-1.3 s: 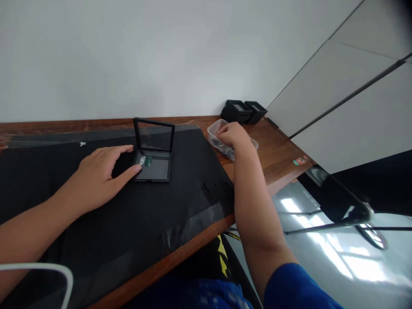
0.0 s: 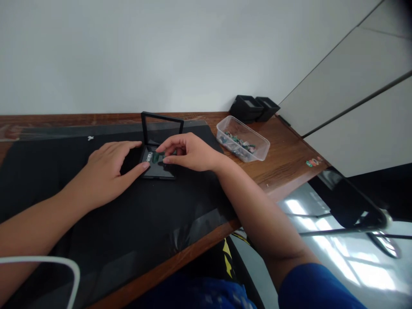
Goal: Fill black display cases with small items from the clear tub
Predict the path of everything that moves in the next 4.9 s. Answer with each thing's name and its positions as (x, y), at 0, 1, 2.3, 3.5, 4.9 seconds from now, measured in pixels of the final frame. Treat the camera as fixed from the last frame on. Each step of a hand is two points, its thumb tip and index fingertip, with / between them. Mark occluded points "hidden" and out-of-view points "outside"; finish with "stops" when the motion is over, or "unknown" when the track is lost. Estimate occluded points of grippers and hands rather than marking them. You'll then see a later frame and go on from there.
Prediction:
green press-on nail: hidden hidden (167, 164) (157, 161) (160, 154)
left hand: (148, 162)/(143, 144) (148, 162)/(148, 145) (148, 162)/(150, 148) (144, 158)/(144, 155) (152, 159)/(145, 153)
right hand: (164, 161)/(157, 154) (165, 159)/(155, 150) (168, 158)/(171, 163) (161, 165)/(161, 157) (159, 160)/(163, 153)

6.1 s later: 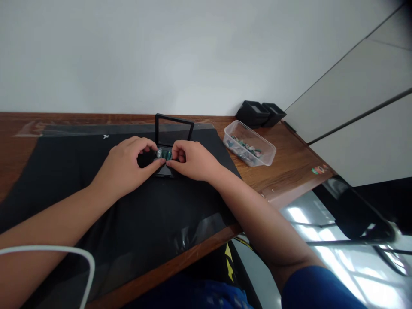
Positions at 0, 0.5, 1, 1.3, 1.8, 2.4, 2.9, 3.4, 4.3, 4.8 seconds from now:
green press-on nail: hidden hidden hidden hidden (249, 121) (163, 146) (159, 150) (157, 148) stops
left hand: (163, 159)/(156, 153) (163, 155)/(158, 147) (152, 152)/(150, 148) (152, 154)/(151, 152) (152, 153)/(152, 155) (138, 149)/(155, 143) (153, 151)/(158, 150) (150, 150)/(146, 138) (150, 151)/(138, 126) (152, 158)/(140, 137)
right hand: (169, 163)/(175, 161) (172, 172)/(181, 171) (254, 135)/(249, 133) (246, 149)/(241, 147) (247, 125)/(246, 128) (163, 155)/(173, 153) (154, 159)/(165, 157) (155, 151)/(158, 148) (147, 155)/(156, 152) (148, 155)/(161, 148)

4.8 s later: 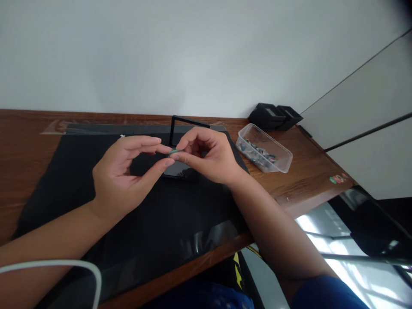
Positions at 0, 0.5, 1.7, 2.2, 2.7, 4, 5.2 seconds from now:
green press-on nail: (174, 152) (171, 151) (172, 152) (171, 154) (170, 154) (151, 142) (160, 150)
left hand: (169, 161)/(161, 139) (166, 158)/(165, 147) (162, 156)/(160, 142) (163, 157)/(163, 149) (168, 160)/(172, 152) (147, 138)/(147, 141) (156, 144)/(157, 149)
right hand: (169, 159)/(179, 151) (167, 159)/(175, 152) (168, 155)/(171, 151) (169, 156)/(174, 156) (171, 154)/(175, 158) (162, 166)/(153, 144) (165, 168)/(155, 154)

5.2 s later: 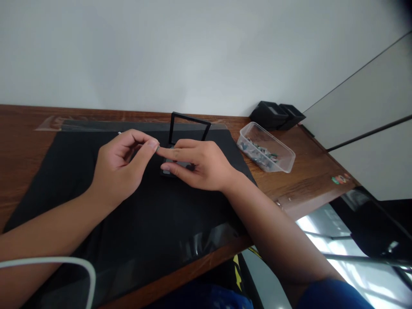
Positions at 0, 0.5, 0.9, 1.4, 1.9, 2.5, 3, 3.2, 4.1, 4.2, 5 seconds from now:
green press-on nail: (158, 148) (161, 148) (162, 146) (163, 148) hidden hidden hidden hidden hidden hidden (167, 151)
left hand: (154, 141)/(155, 147) (157, 148)/(164, 148) (157, 147)/(164, 145) (157, 148)/(166, 148) (158, 154)/(169, 157) (157, 155)/(172, 157) (165, 163)/(173, 151) (165, 163)/(172, 152) (167, 164)/(173, 154) (165, 163)/(174, 152) (162, 155)/(171, 152)
right hand: (163, 166)/(153, 152) (165, 157)/(159, 155) (164, 154)/(160, 153) (163, 156)/(158, 154) (161, 160)/(159, 159) (161, 159)/(161, 159) (168, 155)/(167, 158) (166, 156)/(166, 159) (164, 157)/(164, 158) (163, 157)/(164, 158) (180, 154)/(166, 156)

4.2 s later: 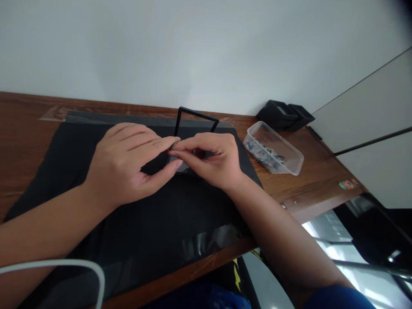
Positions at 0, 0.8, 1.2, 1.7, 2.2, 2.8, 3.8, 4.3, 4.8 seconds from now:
green press-on nail: hidden (174, 146) (169, 138) (178, 151) (180, 156) (174, 156) (169, 155) (169, 152) (165, 156)
left hand: (171, 159)/(180, 148) (169, 151)/(178, 148) (166, 143)/(173, 139) (173, 153)/(179, 150) (174, 159)/(182, 156) (170, 161)/(187, 155) (167, 152)/(174, 157) (171, 153)/(165, 157) (168, 155)/(166, 154)
right hand: (170, 153)/(170, 154) (187, 150)/(173, 153) (199, 146)/(183, 136) (185, 191)/(182, 194) (148, 260)/(176, 199) (144, 257)/(162, 205) (139, 228)/(147, 200) (131, 238)/(147, 197) (131, 227)/(137, 196)

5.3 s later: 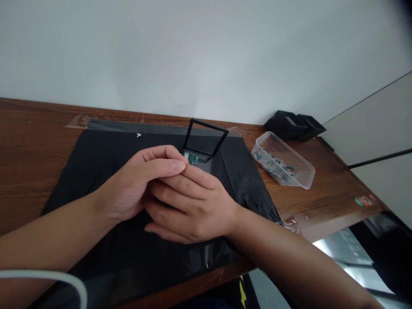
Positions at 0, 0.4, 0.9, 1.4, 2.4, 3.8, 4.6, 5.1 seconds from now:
green press-on nail: hidden hidden hidden (181, 150) (185, 151) (196, 143) (200, 162) (202, 162)
left hand: (187, 164)/(177, 169) (186, 164)/(178, 157) unknown
right hand: (145, 228)/(148, 204) (146, 226)/(145, 204) (149, 222)/(146, 204) (156, 211)/(157, 197) (181, 158)/(182, 148) (192, 152)/(193, 140) (204, 170)/(200, 165) (208, 167)/(203, 161)

